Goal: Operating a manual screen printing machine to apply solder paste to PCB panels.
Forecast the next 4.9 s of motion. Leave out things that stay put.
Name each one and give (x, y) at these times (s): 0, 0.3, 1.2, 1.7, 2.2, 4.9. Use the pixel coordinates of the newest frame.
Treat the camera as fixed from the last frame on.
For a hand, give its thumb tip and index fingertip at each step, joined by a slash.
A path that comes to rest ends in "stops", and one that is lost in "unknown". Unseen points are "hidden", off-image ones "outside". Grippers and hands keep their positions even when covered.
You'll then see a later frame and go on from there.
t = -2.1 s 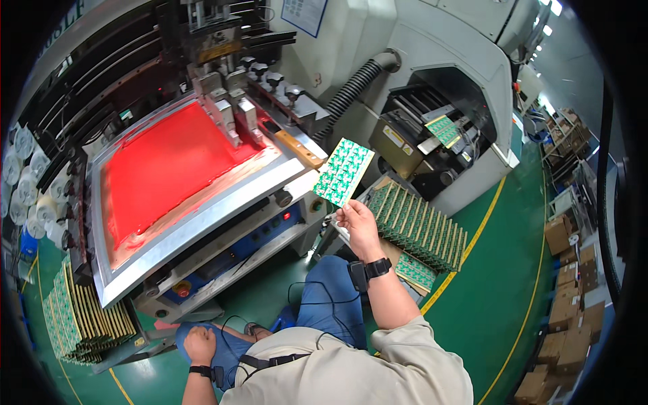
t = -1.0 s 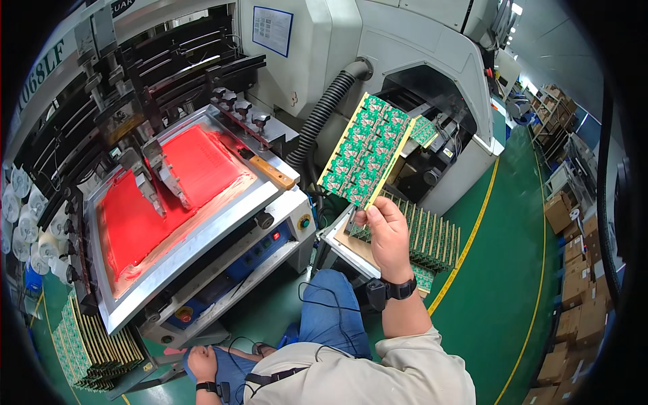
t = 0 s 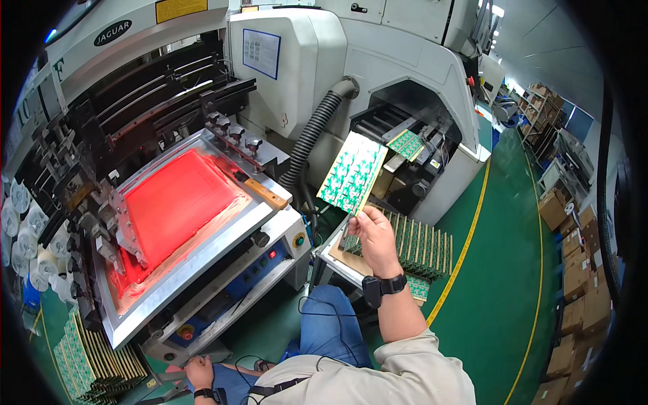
green PCB panel: (352, 173) (360, 174) (373, 166) (373, 166) hidden (386, 174)
right hand: (361, 214)/(354, 211) (366, 208)/(360, 207) (375, 197)/(370, 196) (375, 198)/(370, 197) unknown

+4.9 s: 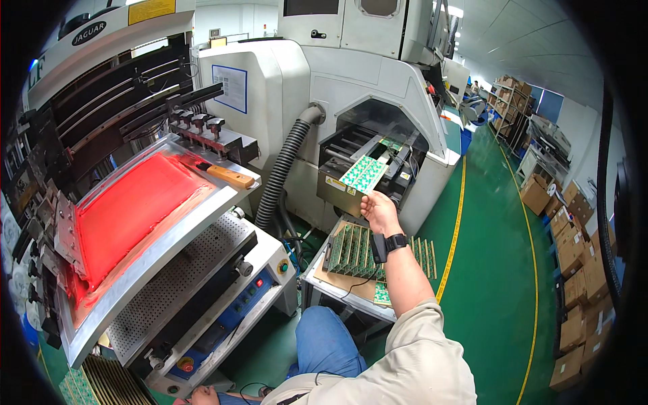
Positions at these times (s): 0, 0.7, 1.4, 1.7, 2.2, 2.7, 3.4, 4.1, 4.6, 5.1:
green PCB panel: (363, 174) (368, 169) (372, 164) (372, 164) (364, 172) stops
right hand: (370, 192)/(367, 192) (375, 184)/(371, 185) (381, 178)/(376, 179) (381, 179)/(376, 181) (299, 189)/(296, 190) (191, 229)/(188, 219) (180, 226)/(180, 221) (185, 225)/(185, 218) (282, 167)/(283, 167) (285, 226)/(287, 231)

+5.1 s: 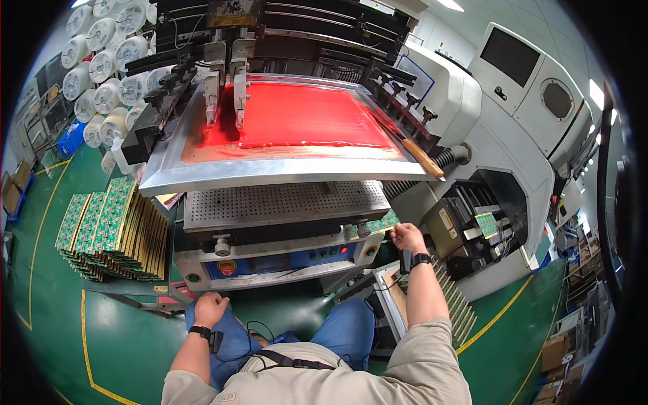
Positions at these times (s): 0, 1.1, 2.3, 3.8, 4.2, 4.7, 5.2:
left hand: (227, 301)/(220, 304) (128, 237)/(104, 230) (263, 177)/(258, 144) (248, 168)/(244, 143) (246, 167)/(242, 144) (243, 170)/(241, 150) (239, 172)/(239, 153)
right hand: (398, 222)/(397, 226) (412, 216)/(412, 210) (320, 183)/(332, 166) stops

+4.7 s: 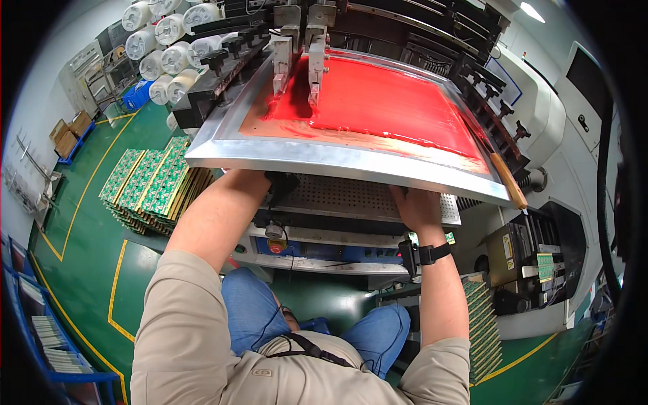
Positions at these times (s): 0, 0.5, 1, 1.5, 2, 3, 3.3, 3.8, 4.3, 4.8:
left hand: (313, 150)/(313, 129) (308, 151)/(311, 132) (324, 168)/(328, 148) (264, 295)/(255, 296) (247, 285)/(240, 292) (222, 281)/(217, 291) stops
right hand: (392, 183)/(407, 164) (392, 181)/(405, 165) (390, 183)/(401, 167) (391, 192)/(403, 177) (399, 275)/(404, 270) outside/(373, 375) unknown

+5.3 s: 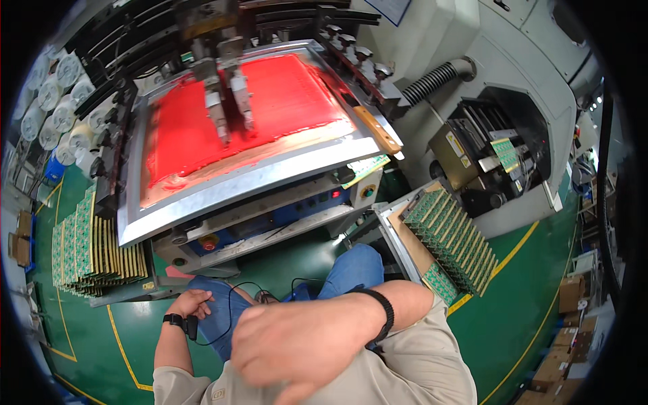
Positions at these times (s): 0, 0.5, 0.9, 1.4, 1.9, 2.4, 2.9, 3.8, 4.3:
green PCB panel: (366, 169) (366, 169) (366, 169) (366, 169) (366, 169) (366, 170) (403, 161) (459, 167) (457, 172)
left hand: (208, 293)/(210, 301) (212, 291)/(216, 298) (212, 292)/(217, 299) (210, 291)/(215, 297) (210, 291)/(215, 297) (211, 290)/(216, 296) (213, 289)/(217, 294) (221, 284)/(224, 290) (226, 282)/(230, 289)
right hand: (283, 402)/(274, 375) (357, 241)/(352, 243) (361, 234)/(359, 234) (354, 215)/(352, 219) (353, 186)/(347, 186) (356, 189)/(351, 188) (395, 196)/(389, 194) (431, 211)/(429, 208) (430, 215)/(430, 213)

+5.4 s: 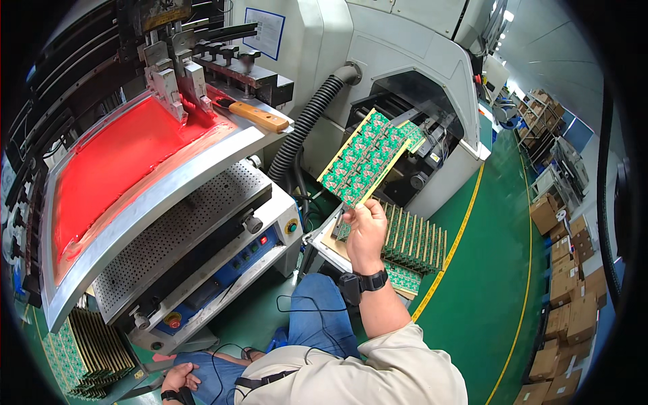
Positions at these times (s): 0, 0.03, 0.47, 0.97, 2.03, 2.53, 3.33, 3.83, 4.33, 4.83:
green PCB panel: (364, 158) (365, 158) (365, 159) (368, 159) hidden (368, 161) (388, 149) (395, 149) (402, 143) (405, 137)

